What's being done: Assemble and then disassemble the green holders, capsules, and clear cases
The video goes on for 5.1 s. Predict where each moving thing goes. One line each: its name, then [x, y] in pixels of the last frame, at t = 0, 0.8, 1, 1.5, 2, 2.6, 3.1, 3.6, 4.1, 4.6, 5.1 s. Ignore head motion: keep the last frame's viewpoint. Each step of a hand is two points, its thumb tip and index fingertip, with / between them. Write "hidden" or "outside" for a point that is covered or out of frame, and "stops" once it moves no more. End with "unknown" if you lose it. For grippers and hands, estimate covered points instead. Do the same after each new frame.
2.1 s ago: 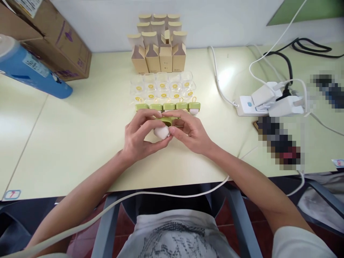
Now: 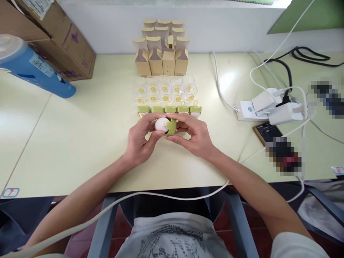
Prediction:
white capsule: [162, 125] [162, 128] [162, 129] [164, 129] [166, 130] [175, 122] [173, 126] [171, 127] [176, 124] [175, 131] [219, 88]
green holder with loop: [171, 127] [171, 125] [171, 124] [174, 126] [175, 125] [168, 123] [167, 125] [165, 124] [170, 122] [174, 124] [212, 88]
left hand: [164, 132]/[165, 117] [172, 137]/[163, 120] [174, 140]/[164, 122] [176, 142]/[169, 123] [174, 136]/[171, 126] [169, 133]/[170, 111] [164, 127]/[170, 121] [160, 125]/[165, 123] [168, 130]/[169, 124] [156, 121]/[164, 113] [144, 113]/[151, 108]
right hand: [166, 141]/[163, 117] [169, 135]/[165, 116] [169, 135]/[164, 116] [173, 132]/[167, 120] [173, 132]/[167, 122] [174, 126]/[170, 114] [168, 133]/[167, 120] [168, 134]/[163, 123] [176, 130]/[168, 112] [175, 127]/[167, 113] [213, 95]/[214, 76]

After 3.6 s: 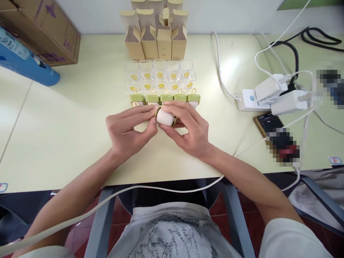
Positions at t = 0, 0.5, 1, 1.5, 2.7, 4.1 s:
white capsule: [166, 117] [171, 114] [170, 122] [220, 71] hidden hidden
green holder with loop: [159, 114] [166, 112] [173, 114] [213, 75] [197, 112] [192, 106]
left hand: [154, 116]/[159, 113] [162, 121]/[164, 114] [149, 111]/[158, 102] [136, 102]/[143, 97] [125, 93]/[125, 90] [158, 123]/[151, 96]
right hand: [162, 126]/[157, 112] [171, 121]/[162, 100] [170, 117]/[161, 102] [213, 80]/[215, 57] [192, 123]/[190, 105] [171, 121]/[176, 92]

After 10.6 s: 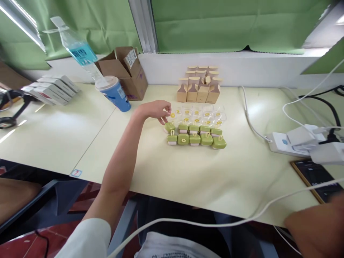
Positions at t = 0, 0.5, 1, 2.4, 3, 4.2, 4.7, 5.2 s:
left hand: [171, 118]/[170, 116] [173, 118]/[174, 120] [172, 127]/[170, 114] [168, 99]/[162, 106] [166, 103]/[163, 110] [170, 101]/[163, 107] [175, 100]/[170, 107] [166, 118]/[171, 115]

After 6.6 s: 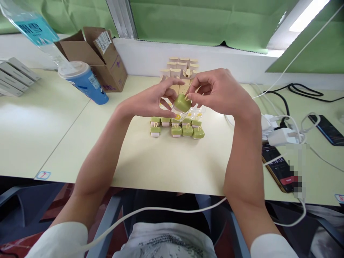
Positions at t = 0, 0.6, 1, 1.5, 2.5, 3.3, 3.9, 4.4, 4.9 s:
green holder with white capsule: [183, 103] [183, 102] [181, 101] [178, 102] [166, 84] [158, 106] stops
clear case with yellow sticker: [175, 108] [174, 107] [174, 108] [174, 109] [165, 91] [158, 110] stops
left hand: [170, 105]/[171, 85] [173, 117]/[184, 87] [172, 117]/[184, 89] [174, 114]/[182, 89] [170, 91]/[164, 79] [158, 113]/[160, 103] [151, 100]/[157, 97] [151, 105]/[156, 103] [153, 106]/[150, 104]
right hand: [184, 102]/[195, 99] [183, 98]/[193, 100] [181, 96]/[192, 98] [176, 93]/[184, 92] [170, 100]/[165, 74] [180, 89]/[181, 90] [170, 113]/[166, 116] [169, 114]/[165, 117] [167, 115]/[162, 111]

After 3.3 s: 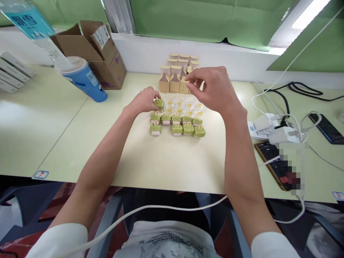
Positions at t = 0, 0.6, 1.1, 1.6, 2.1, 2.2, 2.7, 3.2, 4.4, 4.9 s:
green holder with white capsule: [166, 120] [166, 120] [166, 119] [165, 121] [165, 120] [165, 114] [180, 74] [179, 74] [176, 74] [165, 79]
clear case with yellow sticker: hidden hidden [155, 99] [152, 98] [150, 92] [151, 90] [169, 86] [169, 81] [174, 81] [165, 86]
left hand: [159, 111]/[160, 101] [151, 98]/[157, 95] [151, 103]/[156, 101] [153, 104]/[150, 102] [153, 101]/[152, 88] [154, 100]/[154, 86] [174, 97]/[174, 81] [178, 92]/[174, 75] [177, 74]/[174, 74] [170, 94]/[166, 78]
right hand: [182, 86]/[183, 87] [171, 111]/[167, 115] [170, 113]/[166, 115] [168, 113]/[162, 109] [167, 115]/[165, 117] [167, 109]/[167, 111] [187, 61]/[181, 62] [186, 61]/[180, 60] [167, 88]/[171, 70] [169, 93]/[172, 71]

